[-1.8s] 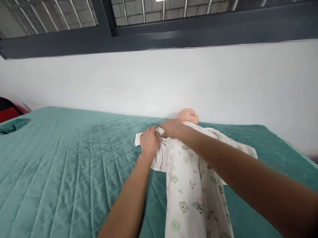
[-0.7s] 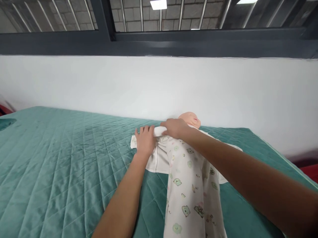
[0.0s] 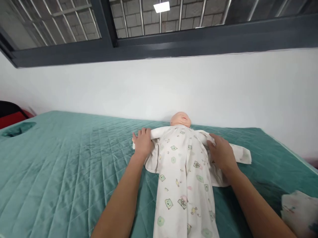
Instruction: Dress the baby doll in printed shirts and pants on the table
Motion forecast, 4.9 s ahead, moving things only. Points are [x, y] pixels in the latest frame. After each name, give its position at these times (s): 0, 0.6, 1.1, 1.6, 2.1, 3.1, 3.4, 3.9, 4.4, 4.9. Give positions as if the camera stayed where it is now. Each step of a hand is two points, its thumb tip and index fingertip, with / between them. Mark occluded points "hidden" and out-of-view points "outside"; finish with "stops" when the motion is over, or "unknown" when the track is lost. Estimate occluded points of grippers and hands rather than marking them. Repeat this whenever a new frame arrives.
baby doll: [182, 152] [181, 159] [181, 166] [172, 159] [170, 158] [177, 153] stops
white pants with green and pink print: [183, 188] [183, 188] [183, 188] [183, 188] [183, 188] [174, 192] [174, 194] [177, 213] stops
white baby shirt with faint print: [216, 171] [214, 163] [214, 164] [208, 162] [207, 161] [226, 166] stops
left hand: [147, 137]/[150, 130] [202, 140]/[201, 140] [202, 146]/[202, 143] [192, 135]/[193, 134] [192, 137]/[193, 135] [174, 133]/[171, 127] [177, 137]/[175, 132] [173, 149]/[169, 155] [152, 160]/[152, 161] [149, 177]/[153, 166]
right hand: [208, 138]/[206, 132] [216, 140]/[212, 135] [216, 140]/[212, 140] [223, 141]/[218, 139] [220, 141]/[218, 137] [181, 147]/[184, 133] [177, 154]/[183, 132] [178, 157]/[182, 149] [188, 165]/[194, 165] [195, 191]/[194, 174]

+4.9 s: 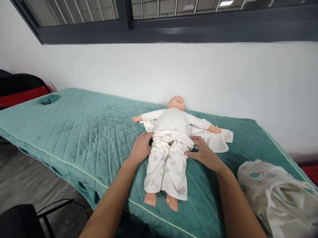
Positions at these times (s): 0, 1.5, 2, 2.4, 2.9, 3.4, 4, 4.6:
white pants with green and pink print: [168, 163] [170, 165] [174, 157] [173, 152] [172, 157] [174, 160] [176, 155] [177, 164]
left hand: [152, 142]/[155, 136] [155, 144]/[160, 140] [162, 136]/[165, 135] [160, 135]/[164, 130] [155, 152]/[162, 147] [159, 150]/[163, 144] [162, 139]/[164, 138] [158, 173]/[164, 149]
right hand: [184, 151]/[186, 143] [183, 145]/[189, 153] [187, 142]/[189, 146] [180, 146]/[186, 141] [184, 146]/[190, 152] [183, 151]/[184, 151] [186, 146]/[188, 148] [185, 150]/[188, 153]

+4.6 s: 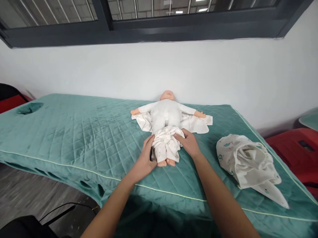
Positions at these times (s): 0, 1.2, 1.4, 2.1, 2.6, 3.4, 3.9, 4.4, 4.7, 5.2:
baby doll: [166, 116] [166, 116] [166, 116] [166, 116] [166, 116] [166, 116] [166, 116] [169, 118] [163, 111] [120, 103]
white pants with green and pink print: [166, 143] [168, 173] [164, 182] [163, 173] [162, 163] [120, 72] [143, 125] [142, 136] stops
left hand: [154, 157]/[156, 136] [152, 183]/[160, 158] [129, 202]/[154, 163] unknown
right hand: [174, 134]/[177, 137] [174, 177]/[180, 169] [183, 191]/[185, 177] unknown

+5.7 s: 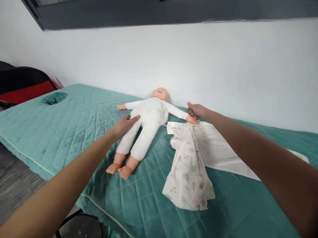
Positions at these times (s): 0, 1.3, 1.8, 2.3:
baby doll: [148, 116] [156, 131] stops
white pants with green and pink print: [189, 171] hidden hidden [224, 205]
white baby shirt with faint print: [221, 151] outside outside [225, 229]
left hand: [139, 115]/[138, 114] [292, 208]/[310, 191] outside/[308, 224] [209, 207]/[201, 177]
right hand: [187, 103]/[188, 113] outside/[311, 215] unknown

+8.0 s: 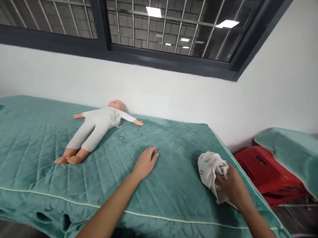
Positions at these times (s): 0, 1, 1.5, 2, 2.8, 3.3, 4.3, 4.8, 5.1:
white baby shirt with teal print: [213, 173] [159, 182] [157, 179] [157, 174] [161, 174] [166, 166] [169, 164] [160, 163] [159, 163]
white pants with teal print: [222, 172] [155, 157] [166, 163] [228, 154] [226, 181] [233, 184] stops
left hand: [157, 153]/[158, 150] [146, 157]/[151, 152] [137, 152]/[143, 150] [135, 151]/[142, 148] [143, 154]/[144, 150] [181, 143]/[181, 144] [140, 128]/[135, 126] [154, 151]/[152, 146] [151, 144]/[147, 137]
right hand: [215, 168]/[222, 161] [151, 164]/[153, 152] [169, 161]/[169, 162] [238, 151]/[236, 145] [233, 183]/[235, 168] [179, 148]/[173, 131] [192, 136]/[192, 135] [162, 153]/[166, 146] [156, 148]/[163, 143]

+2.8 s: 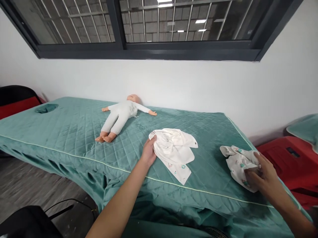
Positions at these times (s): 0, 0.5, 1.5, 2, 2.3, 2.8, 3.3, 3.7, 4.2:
white baby shirt with teal print: [174, 151] [176, 138] [180, 143] [174, 146] [173, 147] [176, 137] [176, 133] stops
white pants with teal print: [241, 165] [249, 167] stops
left hand: [158, 135]/[159, 133] [190, 120]/[190, 122] [155, 113]/[150, 112] [168, 136]/[166, 132] [165, 130]/[162, 124] [170, 123]/[166, 118] [169, 119]/[165, 117] [167, 119]/[164, 117] [164, 120]/[163, 120]
right hand: [248, 165]/[251, 152] [188, 126]/[184, 114] [203, 119]/[203, 120] [176, 138]/[179, 132] [170, 133]/[177, 130] [179, 126]/[184, 120] [179, 120]/[184, 116] [179, 121]/[183, 118] [182, 122]/[182, 120]

